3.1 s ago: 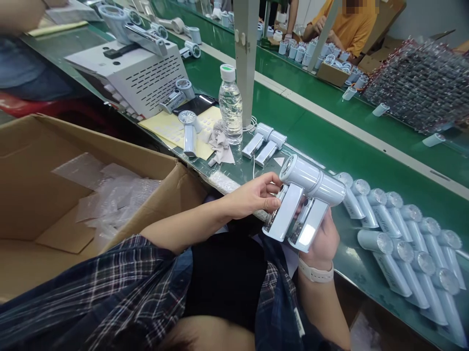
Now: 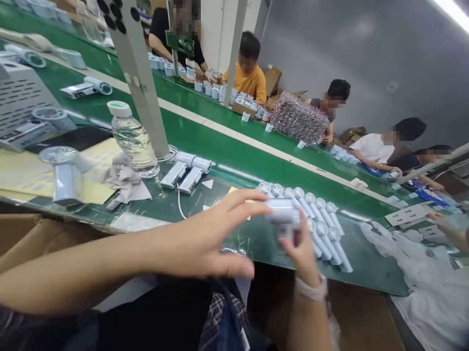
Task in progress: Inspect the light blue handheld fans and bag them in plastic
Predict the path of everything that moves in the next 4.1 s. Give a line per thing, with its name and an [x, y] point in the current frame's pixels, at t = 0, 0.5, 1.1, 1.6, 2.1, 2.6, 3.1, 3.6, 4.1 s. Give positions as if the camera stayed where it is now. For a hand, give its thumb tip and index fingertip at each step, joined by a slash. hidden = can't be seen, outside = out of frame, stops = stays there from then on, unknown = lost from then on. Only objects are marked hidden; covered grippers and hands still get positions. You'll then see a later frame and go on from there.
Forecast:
light blue handheld fan: [282, 214] [360, 252] hidden hidden hidden hidden hidden hidden hidden
light blue handheld fan: [338, 236] [374, 257] hidden hidden hidden hidden hidden hidden hidden
light blue handheld fan: [177, 170] [177, 170] [183, 157] [187, 161] [201, 168] [164, 171] [151, 178] [150, 180] [147, 168]
light blue handheld fan: [194, 175] [194, 175] [201, 163] [204, 167] [215, 177] [191, 163] [181, 168] [180, 172] [175, 164]
white charging cable: [180, 203] [180, 203] [180, 203] [191, 219] [187, 228] [174, 222] [170, 237] [176, 236] [179, 224]
right hand: [280, 234]/[298, 208] [360, 250]/[378, 256] [295, 199]/[300, 193] [229, 207]/[227, 208] [209, 213]/[209, 210] [201, 217]/[200, 221] [186, 221]/[187, 236] [190, 222]/[187, 234] [194, 224]/[194, 234]

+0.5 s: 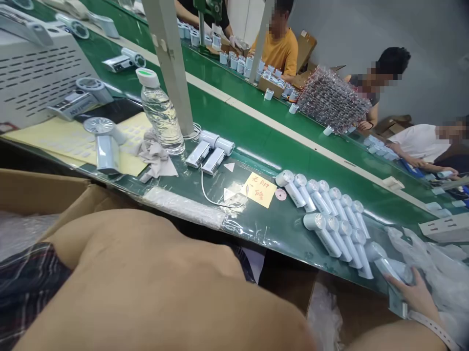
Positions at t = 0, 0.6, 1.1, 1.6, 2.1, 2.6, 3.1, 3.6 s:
light blue handheld fan: [201, 148] [208, 139] [211, 143] [224, 153] [193, 155] [181, 163] [180, 165] [177, 151]
light blue handheld fan: [217, 154] [224, 147] [226, 151] [237, 163] [220, 148] [210, 153] [210, 158] [204, 148]
white charging cable: [205, 193] [205, 193] [214, 205] [210, 214] [199, 207] [196, 223] [201, 221] [203, 208]
right hand: [384, 260]/[405, 271] [320, 197]/[326, 190] [248, 195]/[246, 196] [230, 199]/[229, 196] [224, 204]/[221, 207] [210, 208]/[210, 222] [214, 209]/[209, 219] [218, 211]/[217, 221]

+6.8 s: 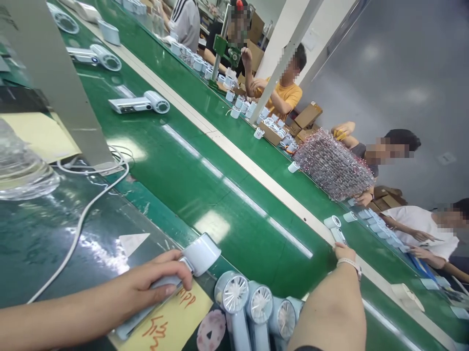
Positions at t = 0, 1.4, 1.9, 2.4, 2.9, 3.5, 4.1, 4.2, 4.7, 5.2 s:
light blue handheld fan: [180, 275] [184, 271] [187, 269] outside [23, 262] outside hidden hidden hidden hidden
light blue handheld fan: [141, 103] [141, 103] [141, 103] hidden hidden [185, 216] [170, 202] [177, 205] [179, 191] [184, 199]
white charging cable: [75, 239] [75, 239] [75, 239] [75, 239] [75, 239] [75, 239] outside outside hidden hidden
left hand: [176, 293]/[177, 287] [181, 287]/[187, 289] [188, 287]/[202, 278] unknown

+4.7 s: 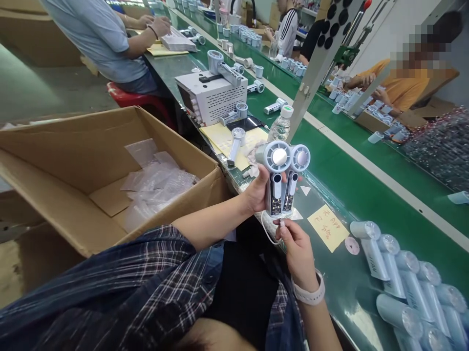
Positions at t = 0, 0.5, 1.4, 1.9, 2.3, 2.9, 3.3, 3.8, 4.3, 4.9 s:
light blue handheld fan: [275, 174] [279, 181] [275, 183] [288, 199] [287, 199] [288, 199] [288, 201] [286, 201] [287, 198] [272, 184]
light blue handheld fan: [295, 173] [298, 178] [294, 178] [338, 234] [321, 224] [317, 223] [317, 224] [315, 225] [314, 223] [397, 251]
white charging cable: [268, 234] [272, 231] [288, 241] [295, 172] stops
left hand: [260, 165]/[283, 183] [266, 178]/[285, 193] [261, 174]/[287, 189] [292, 213]/[300, 208] [291, 225]/[287, 206] [291, 221]/[288, 204] [290, 222]/[285, 209] [289, 216]/[284, 208] [290, 213]/[285, 204] [292, 204]/[288, 196]
right hand: [280, 223]/[275, 224] [281, 220]/[273, 232] [299, 226]/[289, 232] [320, 243]/[318, 224] [311, 236]/[308, 227] [310, 234]/[305, 224] [306, 235]/[304, 226] [307, 232]/[302, 226] [315, 230]/[305, 227] [353, 234]/[352, 222]

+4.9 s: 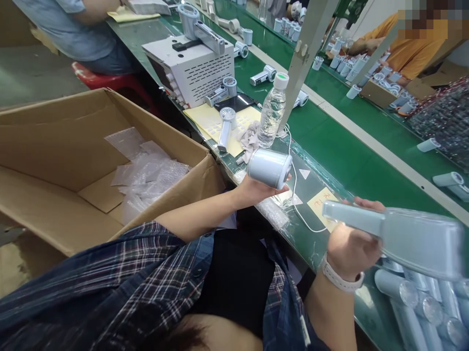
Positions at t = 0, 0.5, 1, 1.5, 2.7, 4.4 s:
light blue handheld fan: [268, 171] [295, 190] [293, 206] [288, 200] [295, 204] [241, 200]
light blue handheld fan: [399, 232] [323, 207] [318, 225] [318, 226] [318, 221] hidden
left hand: [290, 191]/[285, 182] [299, 197]/[296, 191] [293, 208]/[299, 208] [293, 208]/[294, 205] [293, 207]/[284, 197] [219, 211]/[246, 141]
right hand: [357, 220]/[356, 207] [319, 214]/[314, 209] [328, 234]/[310, 220] [330, 217]/[303, 223] [327, 214]/[312, 206] unknown

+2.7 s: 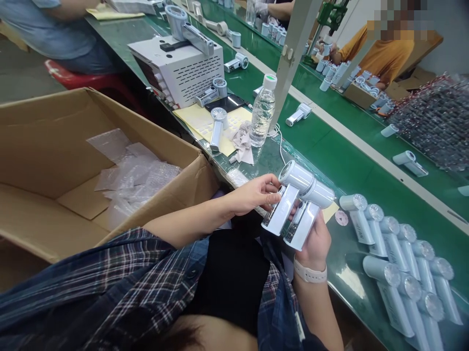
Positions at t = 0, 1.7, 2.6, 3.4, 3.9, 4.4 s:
light blue handheld fan: [287, 196] [236, 186] [295, 227] [365, 240] outside hidden
left hand: [285, 197]/[277, 191] [217, 193]/[239, 134] [287, 250]/[306, 212] [308, 223]/[321, 199] [300, 180]/[300, 177] [298, 182]/[300, 180]

